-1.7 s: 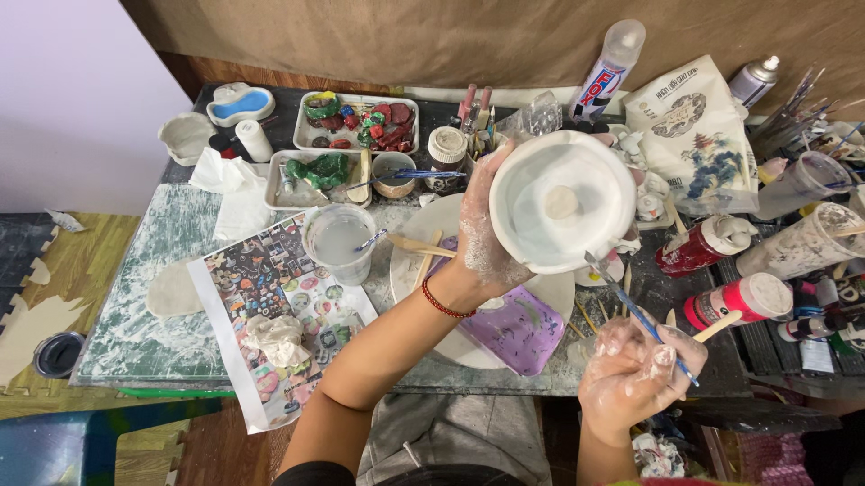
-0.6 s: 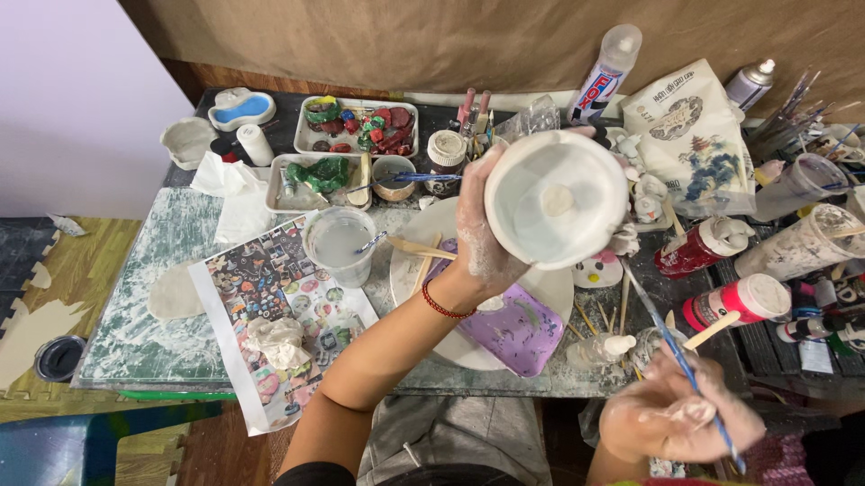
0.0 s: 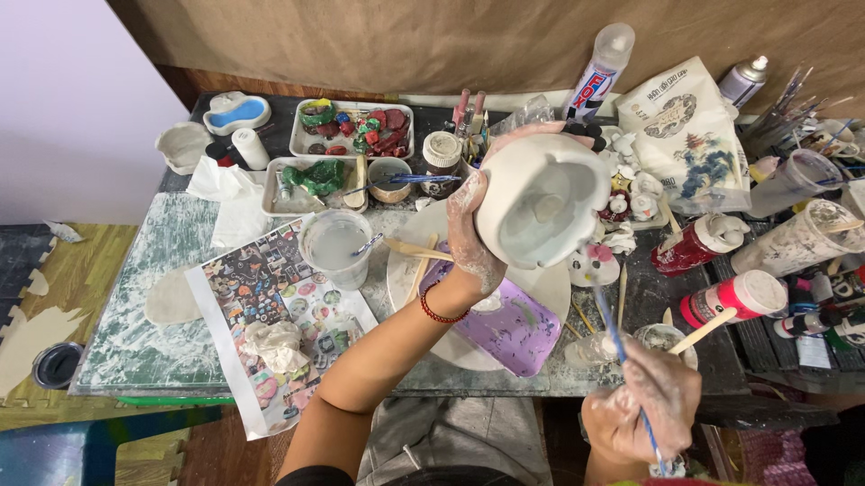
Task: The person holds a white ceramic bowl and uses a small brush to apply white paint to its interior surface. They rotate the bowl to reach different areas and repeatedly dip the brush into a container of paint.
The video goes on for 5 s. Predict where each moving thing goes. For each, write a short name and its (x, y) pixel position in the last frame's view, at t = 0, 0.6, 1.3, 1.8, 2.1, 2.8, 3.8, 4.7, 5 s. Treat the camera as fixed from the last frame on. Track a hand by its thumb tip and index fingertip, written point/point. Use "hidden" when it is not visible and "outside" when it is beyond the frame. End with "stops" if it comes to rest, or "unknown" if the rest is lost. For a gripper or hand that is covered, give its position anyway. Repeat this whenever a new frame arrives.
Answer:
blue-handled paintbrush: (626, 366) (631, 349) (635, 358) (643, 387) (639, 392) (642, 379) (641, 366) (652, 366) (647, 319)
left hand: (483, 172)/(554, 145) (465, 169)/(512, 153) (484, 197)/(513, 161) (472, 171)/(560, 144) (472, 174)/(561, 145) (466, 170)/(553, 138) (471, 153)/(546, 137) (472, 156)/(547, 141) (475, 156)/(555, 143)
right hand: (622, 383)/(627, 357) (621, 381)/(630, 356) (633, 385)/(638, 352) (647, 431)/(657, 377) (641, 439)/(656, 402) (680, 410)/(666, 375) (652, 411)/(679, 380) (657, 388)/(679, 364) (686, 334)/(674, 333)

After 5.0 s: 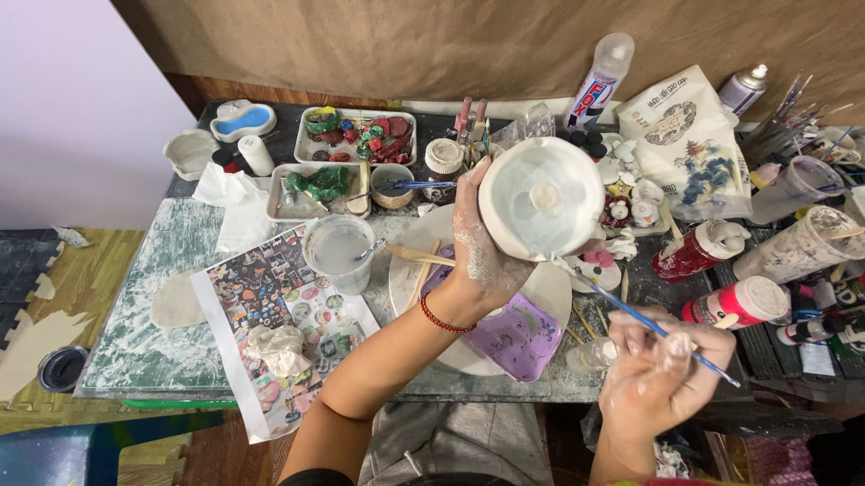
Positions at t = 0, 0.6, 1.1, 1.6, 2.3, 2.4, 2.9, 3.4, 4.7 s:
white ceramic bowl: (542, 198) (545, 201) (544, 201) (545, 200) (542, 200) (543, 198) (544, 196) (546, 198) (517, 178)
blue-handled paintbrush: (647, 323) (637, 317) (632, 313) (620, 320) (670, 341) (645, 342) (673, 340) (638, 332) (543, 338)
left hand: (477, 160)/(556, 148) (484, 165)/(559, 153) (485, 165)/(562, 154) (488, 163)/(565, 154) (483, 160)/(559, 151) (484, 158)/(559, 151) (487, 155)/(553, 146) (490, 156)/(540, 148) (473, 144)/(518, 129)
right hand: (686, 337)/(674, 337) (672, 339)/(664, 337) (661, 332)/(657, 327) (650, 344)/(651, 341) (681, 357)/(687, 346) (668, 359)/(677, 345) (677, 353)/(690, 342) (664, 340)/(670, 337) (550, 340)/(553, 336)

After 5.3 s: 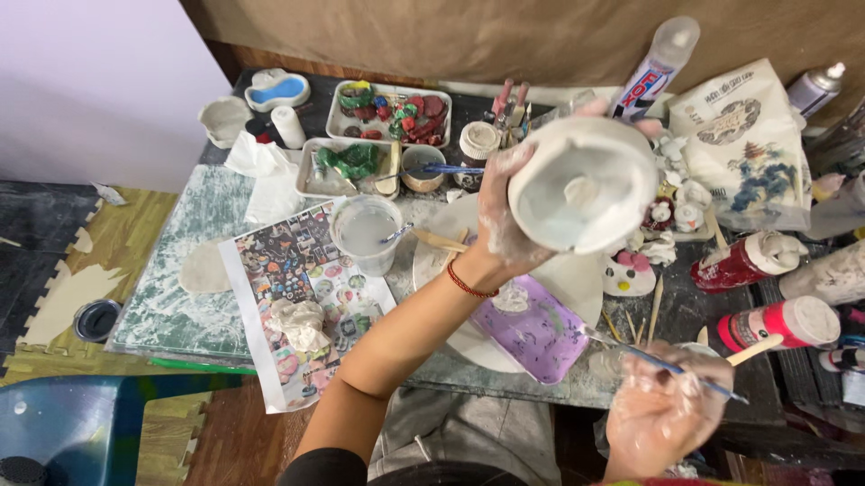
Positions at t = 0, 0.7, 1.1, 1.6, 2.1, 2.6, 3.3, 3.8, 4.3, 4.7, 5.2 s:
white ceramic bowl: (582, 185) (596, 174) (646, 192) (641, 246) (634, 256) (630, 255) (620, 246) (621, 244) (616, 245) (622, 246) (623, 246)
blue-handled paintbrush: (665, 364) (691, 281) (759, 261) (790, 334) (703, 383) (713, 377) (698, 369) (710, 368) (711, 376) (700, 375) (696, 366)
left hand: (517, 137)/(602, 111) (505, 155)/(570, 104) (596, 231)/(620, 109) (588, 325)/(670, 165) (569, 325)/(673, 185) (564, 323)/(667, 183) (551, 323)/(650, 172) (550, 321)/(650, 171) (550, 321)/(654, 177) (558, 319)/(659, 182) (559, 313)/(664, 182)
right hand: (690, 378)/(674, 377) (702, 328)/(690, 300) (762, 313)/(725, 284) (829, 366)/(806, 338) (694, 364)/(703, 363) (696, 351)/(698, 346) (679, 340)/(708, 347) (679, 341)/(701, 342) (680, 350)/(714, 348) (671, 342)/(705, 345) (677, 335)/(702, 341)

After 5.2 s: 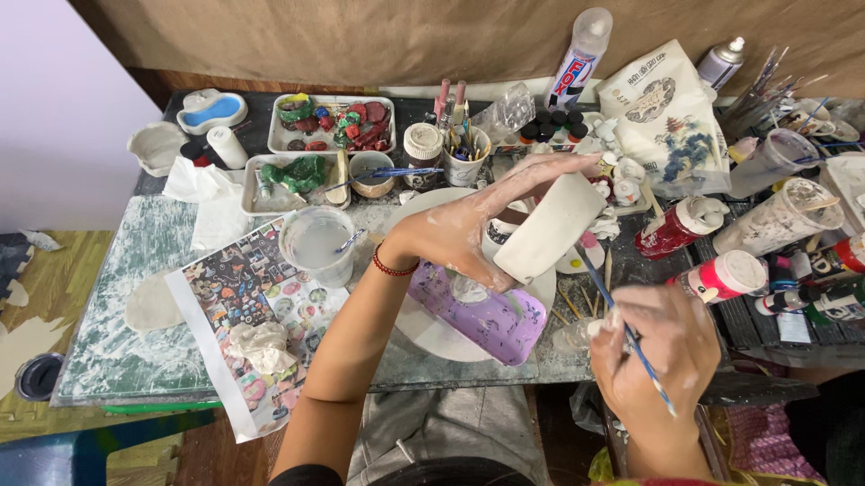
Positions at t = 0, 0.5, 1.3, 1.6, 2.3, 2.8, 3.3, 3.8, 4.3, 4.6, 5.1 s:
blue-handled paintbrush: (626, 327) (638, 315) (696, 330) (685, 342) (618, 332) (630, 341) (618, 331) (632, 343) (629, 351) (657, 321) (613, 347)
left hand: (505, 298)/(574, 166) (503, 298)/(567, 163) (484, 296)/(564, 163) (486, 298)/(561, 165) (491, 304)/(574, 184) (494, 295)/(571, 177) (485, 298)/(564, 173) (490, 300)/(571, 182) stops
right hand: (608, 302)/(627, 303) (624, 301)/(643, 303) (685, 315)/(707, 317) (676, 327)/(696, 321) (596, 303)/(619, 298) (608, 306)/(626, 306) (600, 302)/(616, 301) (608, 318)/(621, 313) (601, 321)/(627, 320) (630, 304)/(652, 303) (597, 325)/(604, 322)

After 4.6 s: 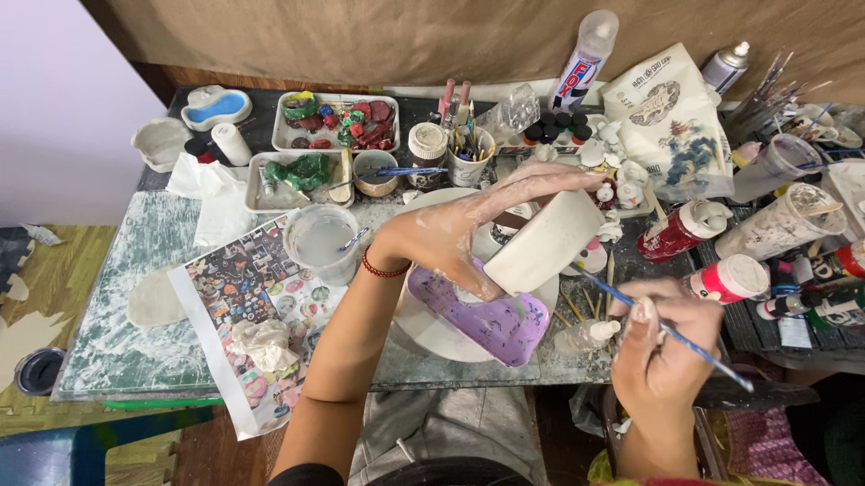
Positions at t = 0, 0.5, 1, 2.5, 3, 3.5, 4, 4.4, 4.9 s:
blue-handled paintbrush: (660, 325) (616, 350) (632, 345) (632, 356) (631, 352) (641, 367) (622, 362) (638, 367) (620, 363)
right hand: (633, 308)/(655, 307) (599, 329)/(606, 325) (602, 320)/(619, 323) (607, 329)/(623, 328) (611, 332)/(630, 329) (624, 357)/(645, 347) (609, 349)/(628, 345) (618, 352)/(635, 344) (602, 345)/(622, 339)

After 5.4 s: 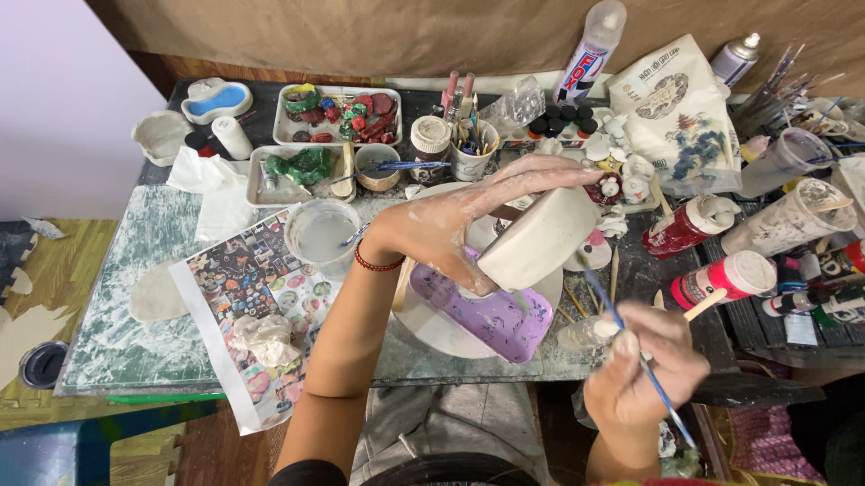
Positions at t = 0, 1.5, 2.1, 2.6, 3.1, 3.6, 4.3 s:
blue-handled paintbrush: (637, 351) (554, 324) (636, 360) (616, 347) (639, 343) (630, 354) (629, 335)
left hand: (480, 300)/(576, 182) (473, 288)/(566, 174) (469, 300)/(560, 183) (469, 302)/(565, 194) (464, 303)/(561, 194) stops
right hand: (617, 335)/(635, 335) (528, 314)/(533, 314) (634, 353)/(640, 352) (601, 328)/(616, 322) (625, 332)/(637, 330) (618, 339)/(628, 337) (603, 318)/(614, 311)

